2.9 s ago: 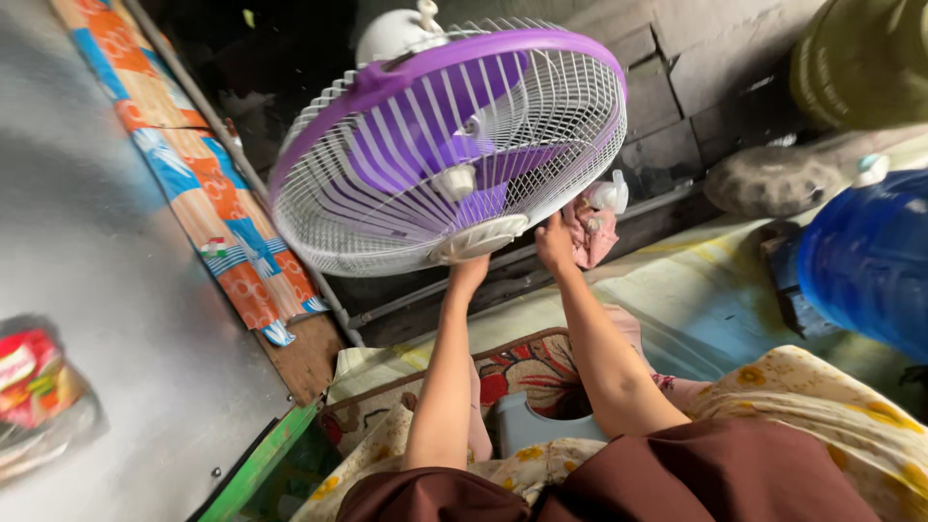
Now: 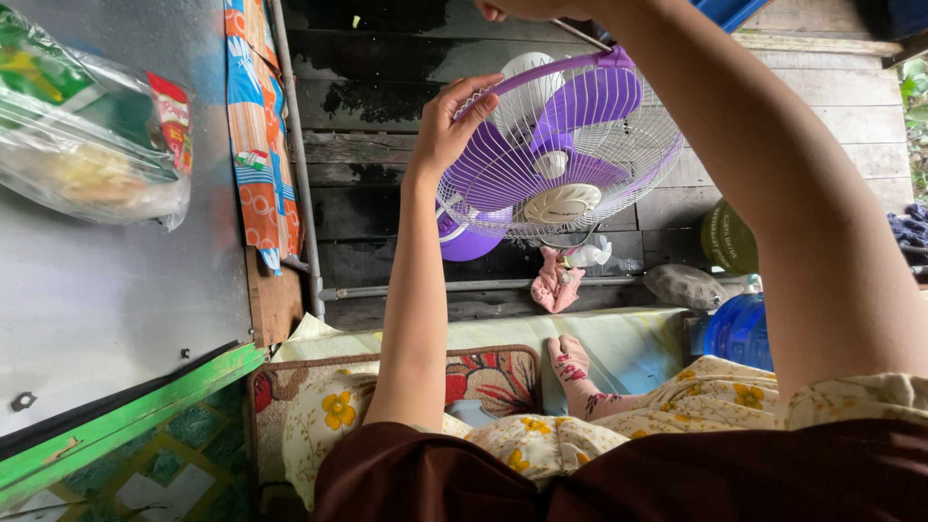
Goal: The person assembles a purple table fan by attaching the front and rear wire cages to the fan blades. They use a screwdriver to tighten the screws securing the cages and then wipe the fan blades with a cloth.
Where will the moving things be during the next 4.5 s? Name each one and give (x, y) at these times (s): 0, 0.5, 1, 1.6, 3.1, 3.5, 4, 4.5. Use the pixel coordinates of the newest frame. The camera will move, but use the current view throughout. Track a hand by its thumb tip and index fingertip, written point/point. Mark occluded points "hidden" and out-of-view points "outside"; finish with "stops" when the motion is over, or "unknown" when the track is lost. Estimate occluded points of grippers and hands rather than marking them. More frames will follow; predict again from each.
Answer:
purple table fan: (548, 157) (555, 153) (555, 153) (570, 146) stops
dark-handled screwdriver: hidden (446, 29) (493, 35) (504, 40) (484, 47) (482, 52) (476, 41) (475, 45)
left hand: (495, 101)/(502, 83) (494, 90)/(479, 50) (434, 32)/(436, 18) (439, 18)/(442, 25) (437, 51)/(428, 30) (431, 34)/(425, 49) (415, 27)/(398, 7) (401, 30)/(398, 14)

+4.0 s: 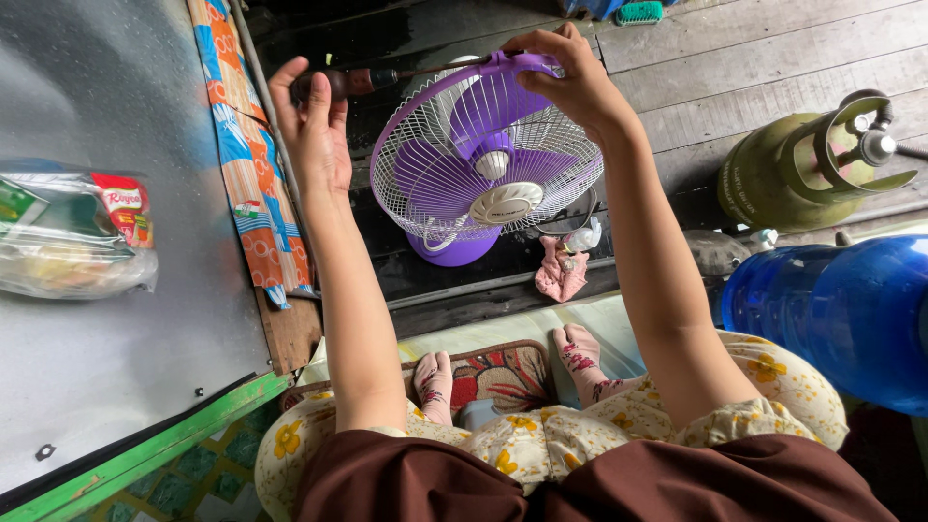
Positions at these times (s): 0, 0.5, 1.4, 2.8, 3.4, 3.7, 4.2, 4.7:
left hand: (318, 81)/(303, 66) (307, 86)/(306, 71) (316, 102)/(301, 76) (313, 96)/(305, 92) (299, 88)/(284, 61) (303, 95)/(295, 75) (301, 92)/(289, 72) (313, 106)/(292, 81)
right hand: (515, 84)/(507, 53) (509, 78)/(507, 56) (503, 69)/(505, 63) (504, 81)/(505, 62) stops

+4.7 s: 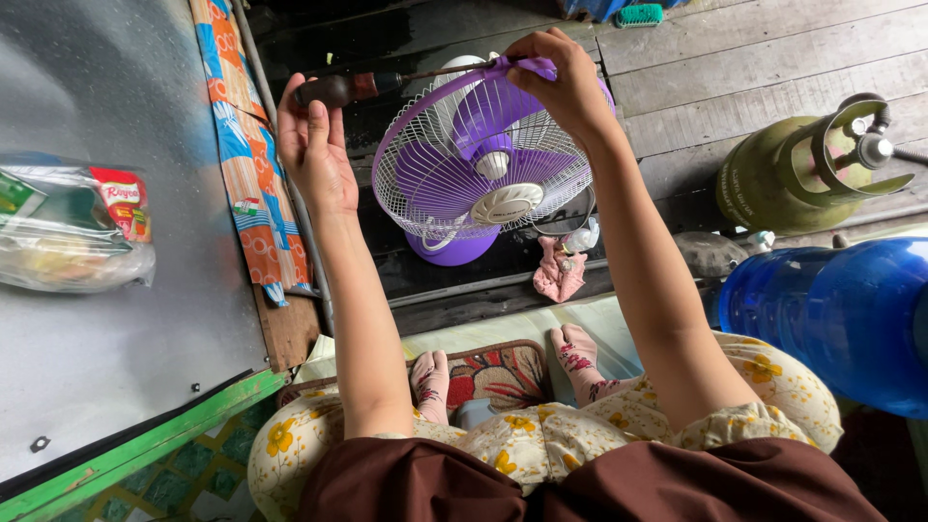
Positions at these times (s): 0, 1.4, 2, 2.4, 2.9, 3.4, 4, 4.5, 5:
left hand: (315, 104)/(295, 79) (326, 100)/(333, 88) (363, 104)/(354, 90) (366, 98)/(363, 98) (369, 100)/(355, 85) (365, 97)/(359, 92) (367, 97)/(364, 91) (371, 106)/(354, 86) (364, 95)/(357, 95)

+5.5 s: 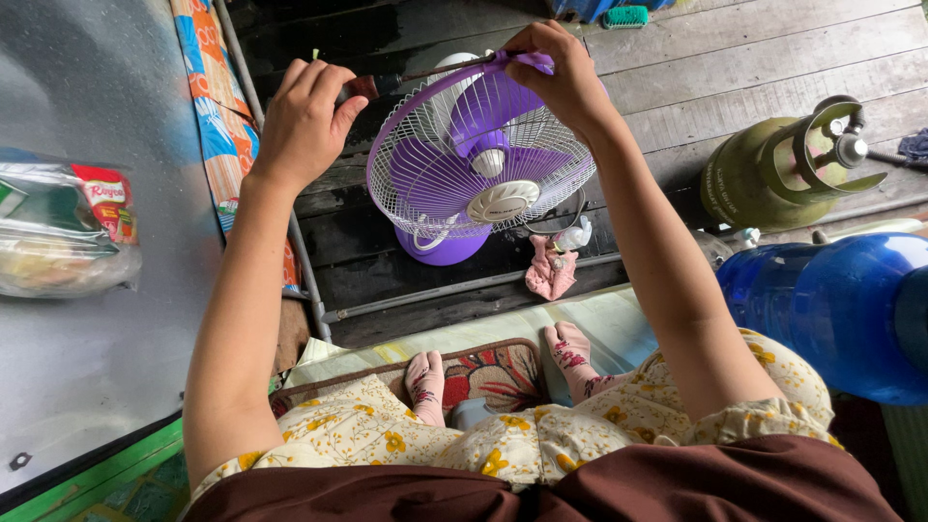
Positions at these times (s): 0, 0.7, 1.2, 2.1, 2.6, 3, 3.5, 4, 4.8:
left hand: (369, 101)/(348, 84) (364, 91)/(356, 99) (371, 117)/(354, 95) (360, 106)/(350, 96) (355, 87)/(357, 104) (358, 87)/(347, 92) (356, 95)/(348, 101) (362, 90)/(355, 87) (369, 99)/(362, 94)

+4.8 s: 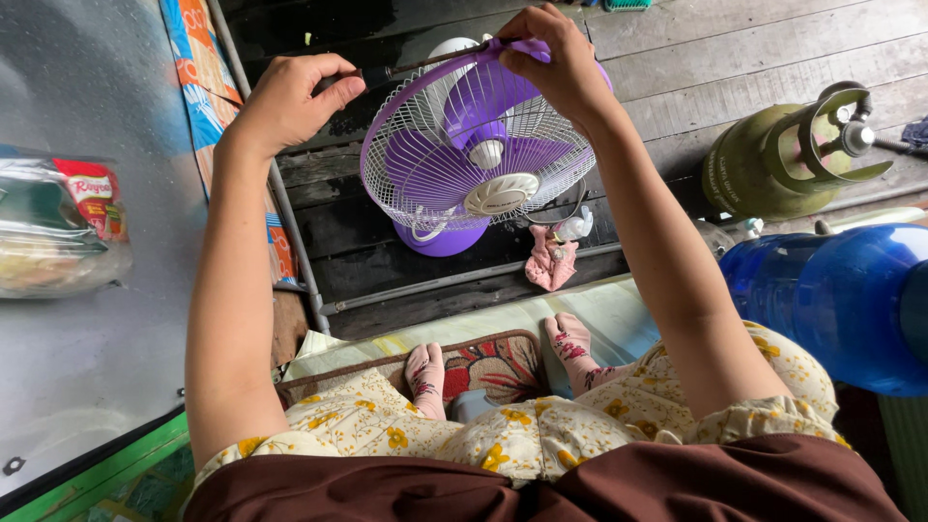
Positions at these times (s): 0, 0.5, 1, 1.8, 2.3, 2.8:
purple table fan: (483, 144) (484, 146) (486, 177) (459, 150) stops
dark-handled screwdriver: (374, 75) (377, 93) (402, 231) (507, 273) hidden hidden
left hand: (363, 86)/(357, 81) (371, 115)/(353, 94) (399, 259)/(385, 229) (502, 279)/(495, 272) (479, 278)/(478, 274) (450, 269)/(447, 263)
right hand: (503, 60)/(503, 43) (504, 59)/(504, 38) (552, 108)/(556, 118) (524, 281)/(523, 275) (522, 287)/(527, 261) (520, 261)/(534, 241)

